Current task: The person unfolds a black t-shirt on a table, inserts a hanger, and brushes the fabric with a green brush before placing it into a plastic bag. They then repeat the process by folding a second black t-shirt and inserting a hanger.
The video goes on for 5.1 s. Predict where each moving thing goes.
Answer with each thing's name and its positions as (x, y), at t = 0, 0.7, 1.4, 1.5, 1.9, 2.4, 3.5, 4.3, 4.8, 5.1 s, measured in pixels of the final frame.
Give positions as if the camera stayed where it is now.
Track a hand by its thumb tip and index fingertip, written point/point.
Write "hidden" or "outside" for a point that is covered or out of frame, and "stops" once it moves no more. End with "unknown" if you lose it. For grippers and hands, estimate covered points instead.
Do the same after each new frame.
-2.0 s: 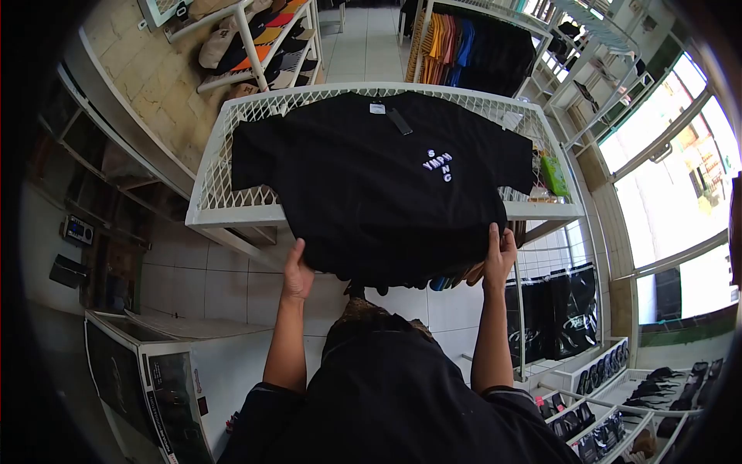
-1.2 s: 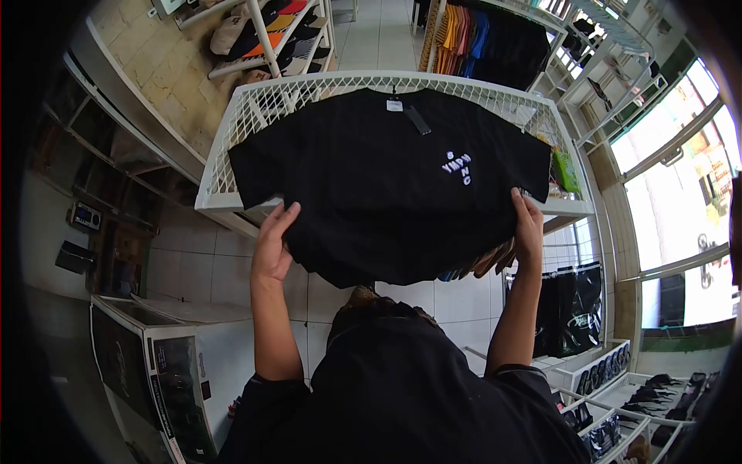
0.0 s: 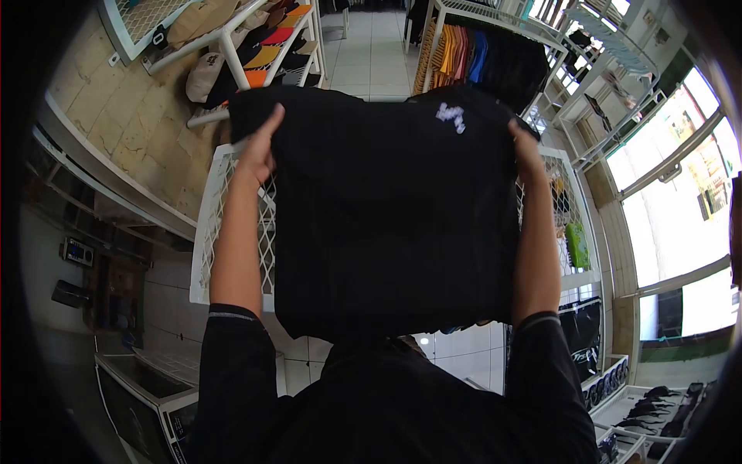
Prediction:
black t-shirt with white chest logo: (394, 209) (395, 218) (404, 231) (402, 230) (415, 234) stops
left hand: (279, 106)/(292, 112) (305, 168)/(287, 143) (272, 306)/(278, 296) (280, 315)/(284, 305) (326, 341)/(330, 337) (414, 350)/(411, 349) outside outside outside outside
right hand: (509, 121)/(508, 129) (489, 158)/(506, 146) (531, 285)/(546, 266) (523, 293)/(538, 275) (508, 347)/(519, 336) (499, 422)/(509, 418) outside outside outside outside

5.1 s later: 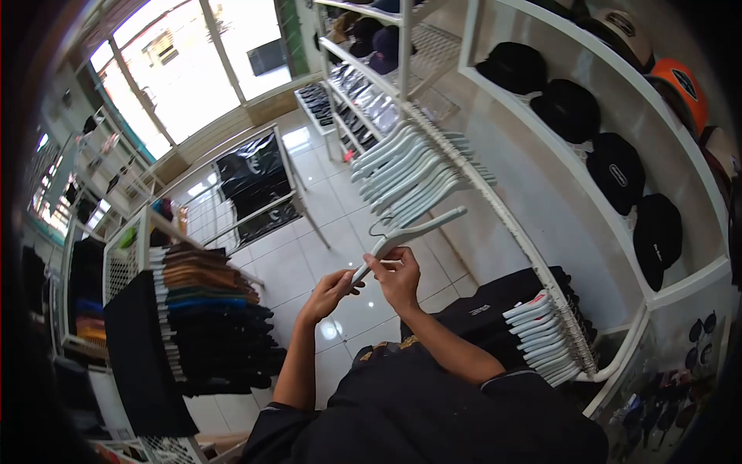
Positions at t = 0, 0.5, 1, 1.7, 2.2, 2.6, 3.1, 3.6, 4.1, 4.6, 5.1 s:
black t-shirt with white chest logo: (139, 354) (139, 354) (139, 354) (139, 354) (138, 360) (134, 360) (130, 366) (136, 368) (136, 365) stops
white hanger with red label: (394, 239) (243, 262) (167, 302) (150, 293) (160, 322) (159, 355) (140, 273) (138, 290) (137, 289) (139, 303) hidden
left hand: (350, 273)/(362, 275) (235, 319)/(220, 306) (193, 345)/(183, 342) (186, 390)/(164, 391) (174, 395)/(164, 395) (157, 394)/(152, 394) (162, 396)/(152, 394) (171, 395)/(163, 393) (155, 389)/(149, 394) (156, 391)/(151, 395) (156, 395)/(150, 399)
right hand: (368, 255)/(383, 253) (263, 270)/(264, 253) (188, 299)/(164, 283) (167, 280)/(149, 278) (177, 309)/(159, 312) (175, 344)/(161, 346) (142, 314)/(128, 306) (144, 328)/(130, 329) (139, 322)/(128, 325) (134, 296)/(126, 297) (150, 262)/(141, 266)

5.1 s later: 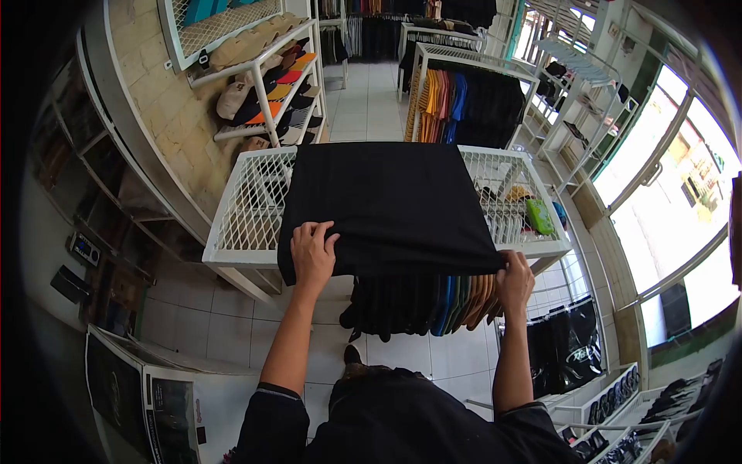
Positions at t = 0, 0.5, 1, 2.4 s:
left hand: (334, 235)/(330, 222) (341, 244)/(332, 229) (351, 242)/(338, 236) (356, 227)/(345, 211)
right hand: (507, 270)/(505, 252) (468, 247)/(474, 231) (439, 242)/(453, 233) (417, 211)/(424, 205)

